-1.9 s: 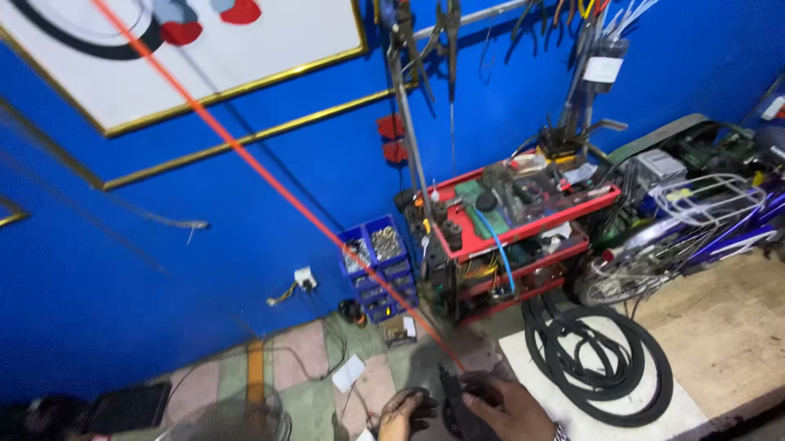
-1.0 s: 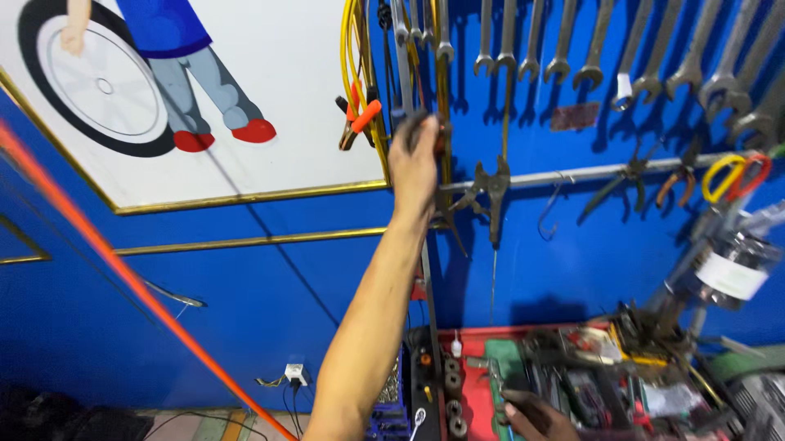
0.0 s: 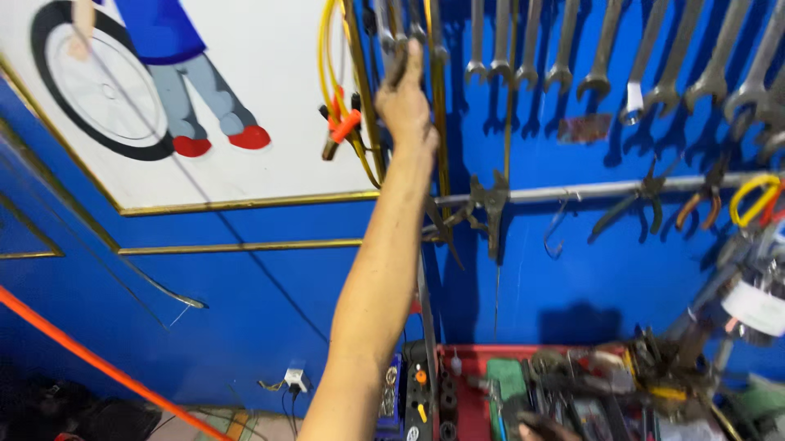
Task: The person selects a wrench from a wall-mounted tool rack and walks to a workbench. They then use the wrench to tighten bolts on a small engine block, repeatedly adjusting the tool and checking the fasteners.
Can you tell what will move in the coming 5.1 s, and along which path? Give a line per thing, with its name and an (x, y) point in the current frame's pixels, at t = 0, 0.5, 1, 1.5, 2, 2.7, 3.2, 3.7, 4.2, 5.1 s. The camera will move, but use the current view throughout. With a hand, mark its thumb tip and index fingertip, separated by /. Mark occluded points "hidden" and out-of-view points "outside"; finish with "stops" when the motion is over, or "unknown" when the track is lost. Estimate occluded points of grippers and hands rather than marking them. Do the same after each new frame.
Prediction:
silver combination wrench: (397, 27) outside outside outside outside outside outside outside hidden hidden
plain ribbed aluminum box: (340, 430) (340, 430) (340, 430) (340, 430) (340, 430) (340, 430) (340, 430) (340, 430) outside outside
left hand: (414, 46)/(411, 41) outside outside outside outside outside outside outside outside outside
right hand: (530, 403)/(533, 393) outside outside outside outside outside outside outside outside outside

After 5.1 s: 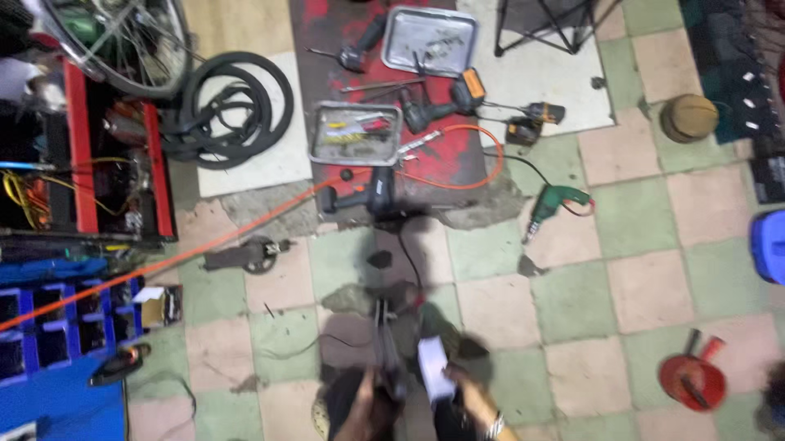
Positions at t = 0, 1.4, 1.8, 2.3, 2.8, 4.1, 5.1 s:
silver controller box with colored wires: (434, 367) outside outside outside outside outside outside
plain ribbed aluminum box: (388, 349) (634, 145) outside outside hidden hidden outside
left hand: (366, 362)/(392, 363) (642, 166)/(626, 177) outside/(516, 39) outside (403, 6)/(397, 9) outside (410, 12)/(405, 14)
right hand: (455, 368)/(447, 368) outside/(777, 129) outside outside outside outside outside

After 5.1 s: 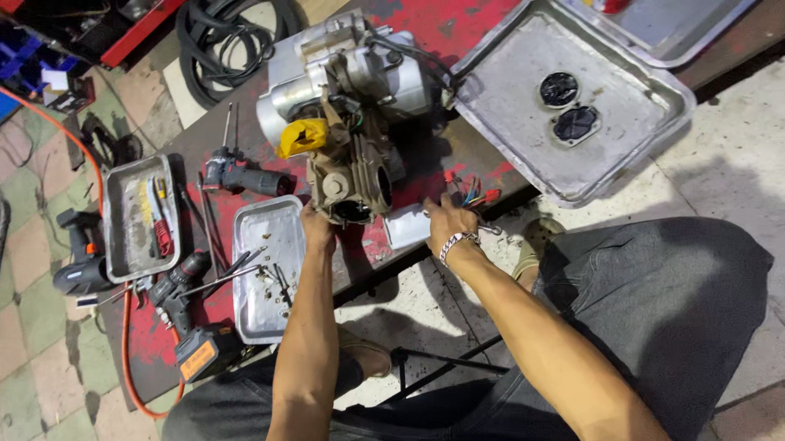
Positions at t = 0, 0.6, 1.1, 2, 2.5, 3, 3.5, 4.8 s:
silver combination wrench: (487, 228) hidden hidden hidden hidden hidden hidden (351, 147)
silver controller box with colored wires: (410, 227) (413, 228) (422, 234) (412, 223) (410, 215) (408, 215) (422, 197) (405, 149)
plain ribbed aluminum box: (395, 163) (399, 162) (409, 168) (406, 155) (382, 127) stops
small engine with yellow cover: (347, 108) (349, 101) (357, 105) (349, 92) (348, 82) (345, 77) (357, 53) (357, 53)
left hand: (333, 195)/(334, 188) (339, 190)/(339, 180) (352, 192)/(348, 182) (330, 177)/(341, 165) (338, 166)/(310, 152) (382, 179)/(332, 158) (346, 188)/(314, 167) (339, 167)/(347, 178)
right hand: (433, 234)/(429, 195) (430, 218)/(431, 185) (410, 169)/(421, 174) (421, 203)/(438, 183) (417, 233)/(428, 194) (432, 228)/(432, 200) (443, 212)/(448, 169) (375, 160)/(385, 155)

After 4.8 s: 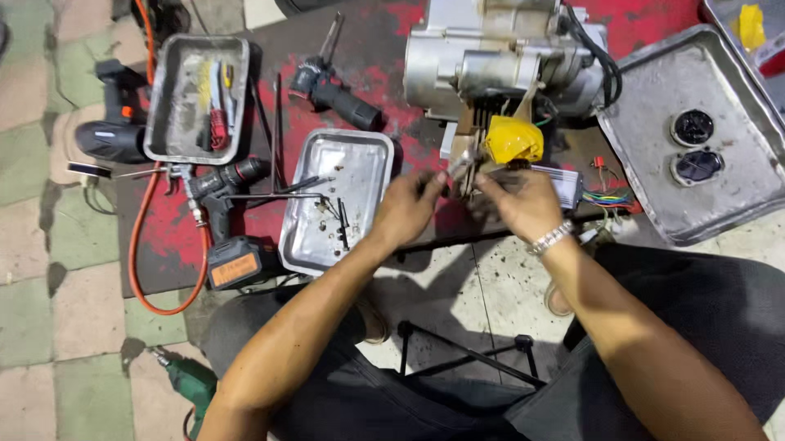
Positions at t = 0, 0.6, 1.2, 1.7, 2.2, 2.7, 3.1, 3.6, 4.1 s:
silver combination wrench: (461, 169) (458, 166) (468, 155) (474, 152) (471, 193) (478, 176) (453, 171) (448, 160) (452, 161)
small engine with yellow cover: (505, 80) (503, 102) (508, 113) (514, 118) (500, 115) (507, 91) (493, 80) (487, 77) (485, 81)
left hand: (444, 184)/(439, 196) (447, 165)/(439, 179) (468, 161)/(450, 152) (470, 159)/(454, 148) (469, 201)/(457, 193) (479, 187)/(481, 193) (446, 179)/(437, 184) (441, 164)/(434, 170) (446, 167)/(439, 174)
right hand: (480, 190)/(484, 187) (487, 198)/(524, 178) (476, 214)/(536, 177) (474, 207)/(527, 159) (469, 207)/(504, 157) (497, 198)/(519, 133) (496, 202)/(518, 133) (494, 203)/(517, 132) (490, 201)/(520, 124)

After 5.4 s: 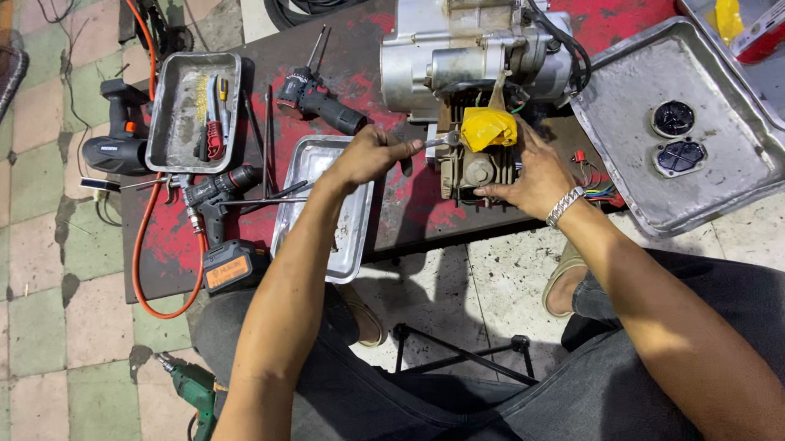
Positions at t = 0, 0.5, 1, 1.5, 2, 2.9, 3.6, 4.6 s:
silver combination wrench: (429, 143) (437, 130) (470, 180) (423, 156) (430, 167) (455, 191) (450, 211) (449, 189)
small engine with yellow cover: (476, 80) (475, 83) (469, 74) (469, 87) (468, 86) (462, 92) stops
left hand: (421, 145)/(402, 171) (429, 129)/(409, 136) (475, 191)/(489, 203) (409, 159)/(406, 175) (420, 171)/(423, 187) (462, 202)/(458, 204) (455, 132)/(445, 115) (444, 161)/(460, 132)
right hand: (479, 198)/(509, 118) (479, 196)/(506, 116) (501, 169)/(513, 153) (461, 197)/(471, 191) (469, 195)/(472, 196) (465, 194)/(468, 196) (450, 234)/(457, 226) (439, 199)/(459, 194)

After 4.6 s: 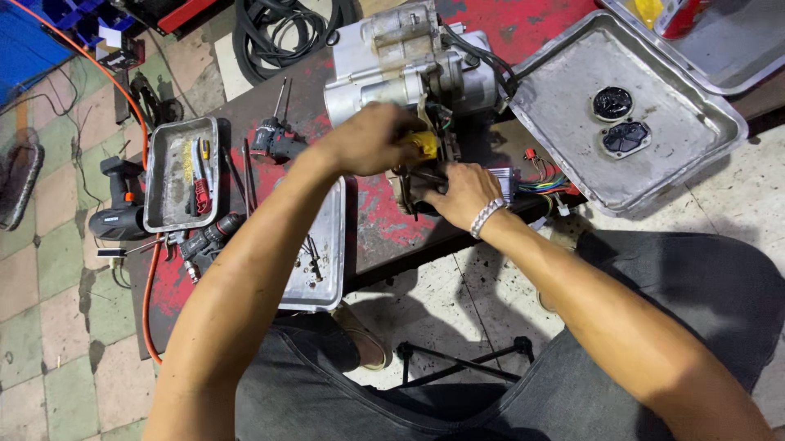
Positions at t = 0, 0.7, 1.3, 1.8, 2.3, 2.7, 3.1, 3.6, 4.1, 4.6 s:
silver combination wrench: (429, 179) (440, 159) (437, 156) (438, 150) (433, 156) (454, 128) (423, 170) (414, 166) (417, 168) (431, 144)
small engine with yellow cover: (411, 92) (394, 110) (400, 121) (399, 104) (406, 95) (411, 88) (401, 98) (403, 94) stops
left hand: (413, 154)/(423, 125) (393, 173)/(384, 158) (402, 178)/(382, 148) (423, 134)/(407, 129) (427, 137)/(418, 143) (417, 140)/(408, 125) (383, 138)/(383, 128) stops
right hand: (422, 190)/(441, 181) (445, 165)/(455, 165) (446, 158)/(448, 150) (441, 162)/(442, 149) (448, 165)/(457, 150) (466, 131)/(479, 122) (421, 177)/(422, 199) (412, 176)/(411, 196) (417, 171)/(423, 190) (440, 152)/(451, 162)

